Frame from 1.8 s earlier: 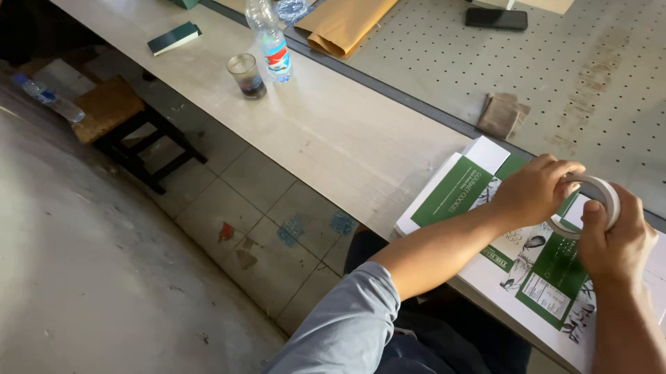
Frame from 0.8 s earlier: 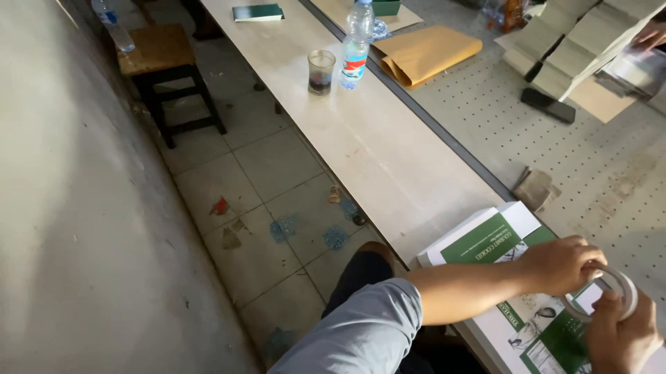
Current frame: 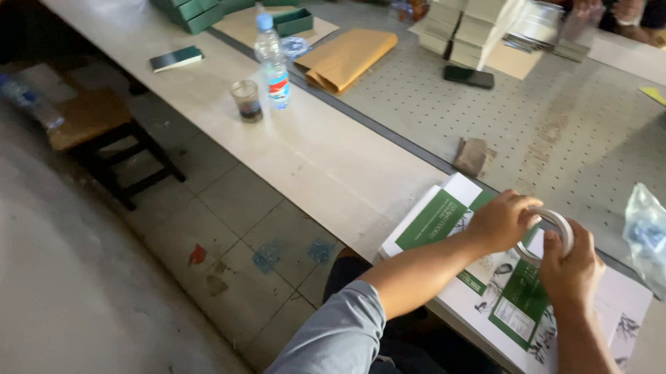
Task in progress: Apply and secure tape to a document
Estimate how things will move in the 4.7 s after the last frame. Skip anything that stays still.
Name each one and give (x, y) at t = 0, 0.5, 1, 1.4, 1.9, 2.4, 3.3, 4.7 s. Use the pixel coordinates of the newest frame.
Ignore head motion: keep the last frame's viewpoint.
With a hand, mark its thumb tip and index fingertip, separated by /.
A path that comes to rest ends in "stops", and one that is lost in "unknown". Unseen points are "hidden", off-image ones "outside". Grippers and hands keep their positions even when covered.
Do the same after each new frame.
right hand: (555, 234)/(566, 223) (556, 234)/(570, 221) (556, 231)/(578, 219) (575, 233)/(577, 228) (571, 232)/(577, 228) (557, 232)/(570, 224) stops

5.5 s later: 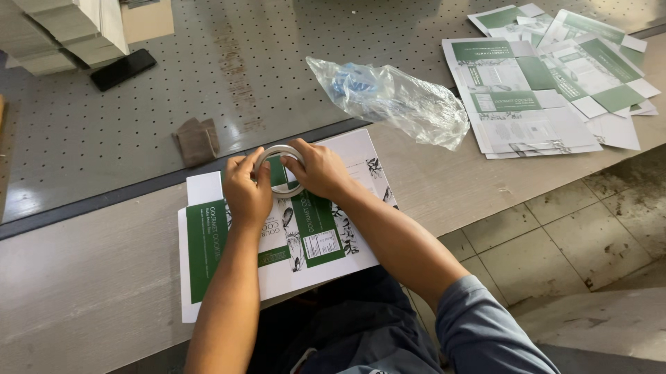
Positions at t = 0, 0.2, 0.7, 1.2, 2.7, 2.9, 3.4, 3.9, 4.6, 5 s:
white tape roll: (280, 171) (282, 172) (282, 171) (283, 174) (309, 197) (307, 193) (305, 193) (307, 190) (305, 194) (304, 186)
left hand: (265, 164)/(261, 150) (265, 165)/(261, 155) (271, 164)/(262, 154) (267, 169)/(263, 157) (300, 177)/(293, 184) (298, 171)/(293, 179) (294, 172)/(290, 174) (292, 171)/(288, 169) (293, 181)/(286, 173) (281, 169)/(284, 168)
right hand: (284, 160)/(287, 148) (284, 158)/(286, 145) (287, 161)/(287, 145) (286, 159)/(289, 149) (304, 183)/(290, 171) (297, 172)/(295, 168) (305, 169)/(293, 167) (300, 166)/(294, 164) (297, 175)/(292, 172) (299, 171)/(292, 161)

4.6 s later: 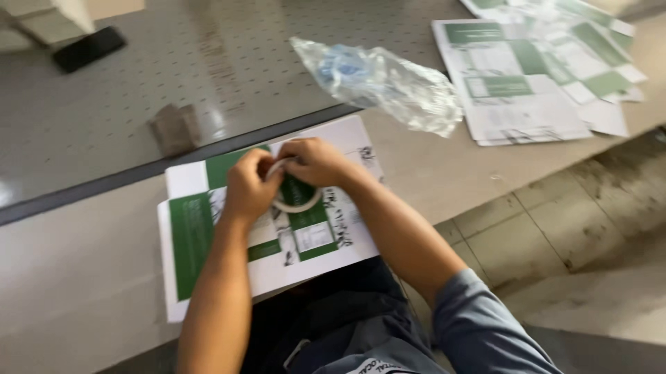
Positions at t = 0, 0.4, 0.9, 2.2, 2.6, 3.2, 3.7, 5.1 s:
white tape roll: (295, 185) (293, 176) (287, 169) (268, 153) (267, 153) (270, 154) (269, 155) (273, 158)
left hand: (281, 171)/(274, 163) (268, 158)/(272, 157) (260, 152)/(273, 173) (259, 167)/(267, 171) (257, 165)/(264, 175) (258, 165)/(264, 176) (258, 167)/(267, 176) (261, 173)/(271, 178)
right hand: (286, 165)/(280, 162) (288, 161)/(280, 150) (288, 151)/(281, 140) (277, 144)/(269, 132) (276, 147)/(267, 137) (276, 152)/(268, 141) (276, 152)/(268, 141) (282, 154)/(275, 141)

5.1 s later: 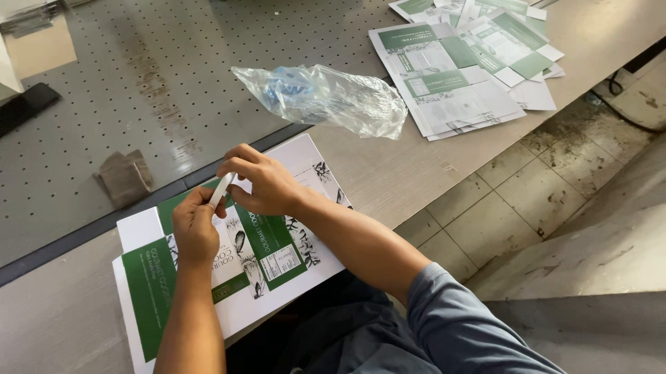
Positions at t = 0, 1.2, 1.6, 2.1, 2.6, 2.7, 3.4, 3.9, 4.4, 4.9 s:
white tape roll: (221, 192) (222, 191) (223, 190) (224, 190) (224, 189) (223, 189) (223, 190) (223, 188) (214, 180) (211, 166)
left hand: (211, 209)/(223, 212) (213, 208)/(224, 212) (213, 208)/(225, 210) (214, 209)/(226, 210) (215, 209)/(226, 211) (215, 209)/(226, 210) (215, 208)/(227, 209) (213, 209)/(225, 208) (185, 187)/(185, 176) (222, 193)/(191, 173)
right hand: (230, 187)/(218, 175) (230, 186)/(220, 174) (231, 185)/(221, 173) (232, 184)/(221, 173) (232, 184)/(222, 172) (232, 184)/(221, 173) (231, 184)/(220, 174) (231, 183)/(220, 172) (226, 170)/(220, 160) (237, 159)/(234, 137)

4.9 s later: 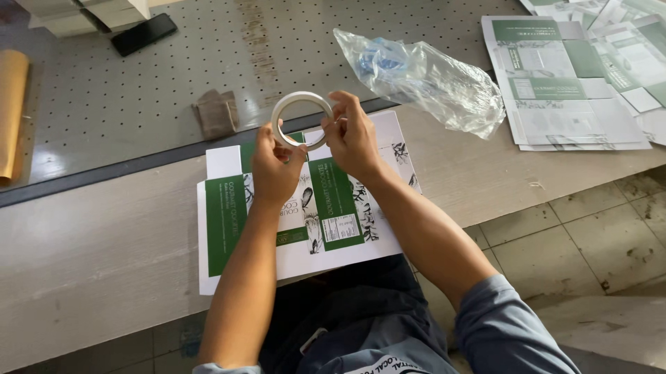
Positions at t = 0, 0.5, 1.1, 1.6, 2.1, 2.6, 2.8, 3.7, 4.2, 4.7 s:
white tape roll: (303, 121) (294, 116) (303, 121) (305, 121) (304, 116) (317, 120) (320, 122) (316, 121) (312, 117) (311, 117)
left hand: (304, 149)/(282, 124) (280, 136)/(254, 117) (283, 135)/(272, 118) (286, 142)/(280, 123) (286, 139)/(280, 125) (298, 142)/(292, 129) stops
right hand: (329, 120)/(333, 97) (322, 120)/(328, 110) (328, 117)/(327, 97) (330, 116)/(327, 99) (305, 137)/(301, 125) (305, 142)/(299, 131) (308, 143)/(301, 133) (307, 144)/(306, 145) stops

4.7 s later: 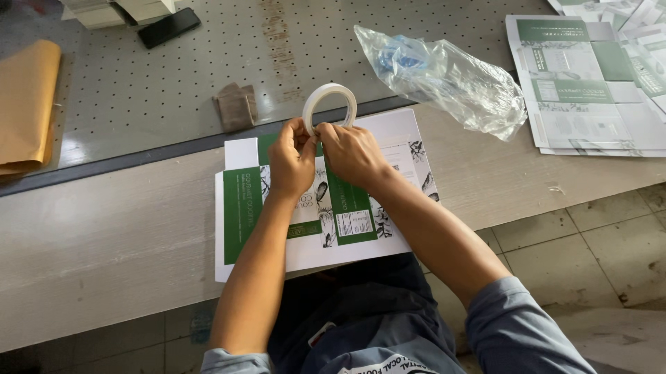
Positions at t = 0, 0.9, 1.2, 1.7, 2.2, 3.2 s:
white tape roll: (330, 112) (340, 117) (340, 117) (330, 119) (315, 116) (318, 118)
left hand: (315, 137)/(311, 125) (320, 139)/(320, 124) (324, 140)/(322, 125) (309, 139)/(309, 125) (294, 135)/(290, 120) (300, 136)/(294, 125)
right hand: (325, 141)/(326, 141) (321, 143)/(329, 135) (323, 146)/(330, 136) (322, 143)/(315, 132) (330, 128)/(339, 110) (334, 127)/(340, 115)

